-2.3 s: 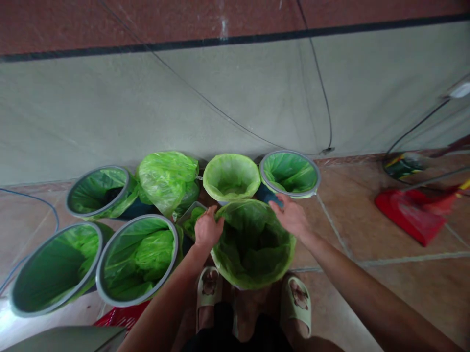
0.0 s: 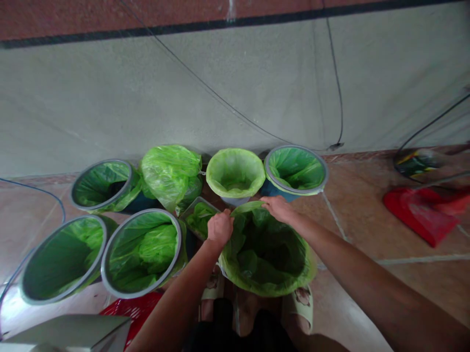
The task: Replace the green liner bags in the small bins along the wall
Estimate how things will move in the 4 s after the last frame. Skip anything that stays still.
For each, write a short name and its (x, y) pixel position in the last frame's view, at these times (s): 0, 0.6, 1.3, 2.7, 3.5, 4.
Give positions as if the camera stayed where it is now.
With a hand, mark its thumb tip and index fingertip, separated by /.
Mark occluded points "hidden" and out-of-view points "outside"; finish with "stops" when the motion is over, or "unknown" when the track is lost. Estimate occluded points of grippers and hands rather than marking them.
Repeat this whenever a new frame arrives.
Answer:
round bin with green liner: (267, 248) (267, 250) (265, 254) (264, 239) stops
left hand: (232, 219)/(230, 218) (241, 208)/(237, 210) (236, 204)/(236, 197) (248, 201)/(247, 195) (243, 208)/(236, 195) (232, 222)/(230, 214)
right hand: (263, 206)/(259, 207) (250, 206)/(245, 206) (284, 219)/(289, 209) (272, 199)/(270, 190) (267, 203)/(266, 191) (292, 223)/(290, 216)

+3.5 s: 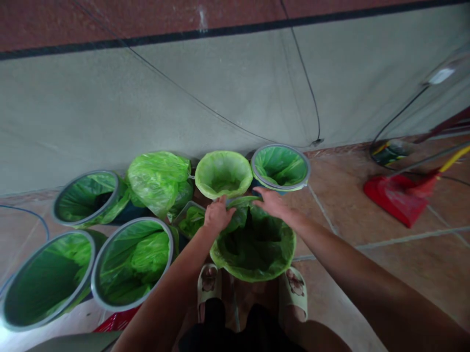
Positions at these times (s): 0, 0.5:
left hand: (232, 209)/(224, 197) (223, 223)/(221, 217)
right hand: (254, 202)/(253, 191) (279, 220)/(278, 212)

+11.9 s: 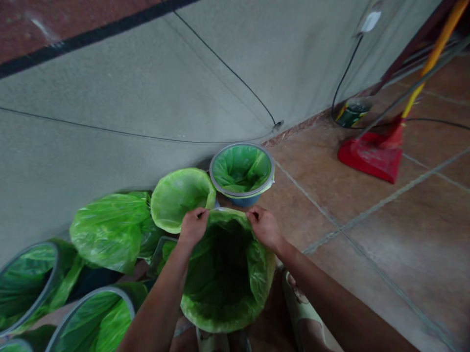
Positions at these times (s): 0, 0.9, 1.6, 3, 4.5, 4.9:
round bin with green liner: (225, 270) (225, 271) (242, 276) (249, 279) (241, 276) (240, 276)
left hand: (207, 212)/(211, 216) (215, 218)/(219, 216) (226, 219)/(228, 212) (224, 221)/(226, 218) (230, 223)/(231, 222) (230, 222)/(231, 219)
right hand: (249, 214)/(247, 220) (241, 224)/(236, 224) (250, 218)/(245, 205) unknown

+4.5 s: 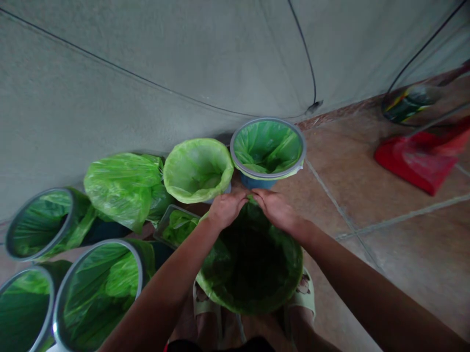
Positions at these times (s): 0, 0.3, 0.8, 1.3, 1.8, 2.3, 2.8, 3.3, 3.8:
round bin with green liner: (250, 256) (248, 255) (244, 252) (249, 253) (259, 245) (262, 247) (260, 248) (260, 248) (261, 241)
left hand: (246, 202)/(245, 202) (245, 201)/(245, 199) (227, 205)/(227, 188) (234, 201)/(234, 202) (221, 207)/(218, 189) (237, 198)/(238, 198) (224, 203)/(219, 194) (221, 210)/(219, 208) (209, 233)/(207, 223)
right hand: (253, 198)/(250, 197) (258, 204)/(253, 197) (275, 225)/(292, 201) (250, 202)/(250, 205) (291, 221)/(300, 215) (259, 194)/(258, 197) (253, 196)/(250, 182) (242, 194)/(244, 199) (294, 207)/(298, 190)

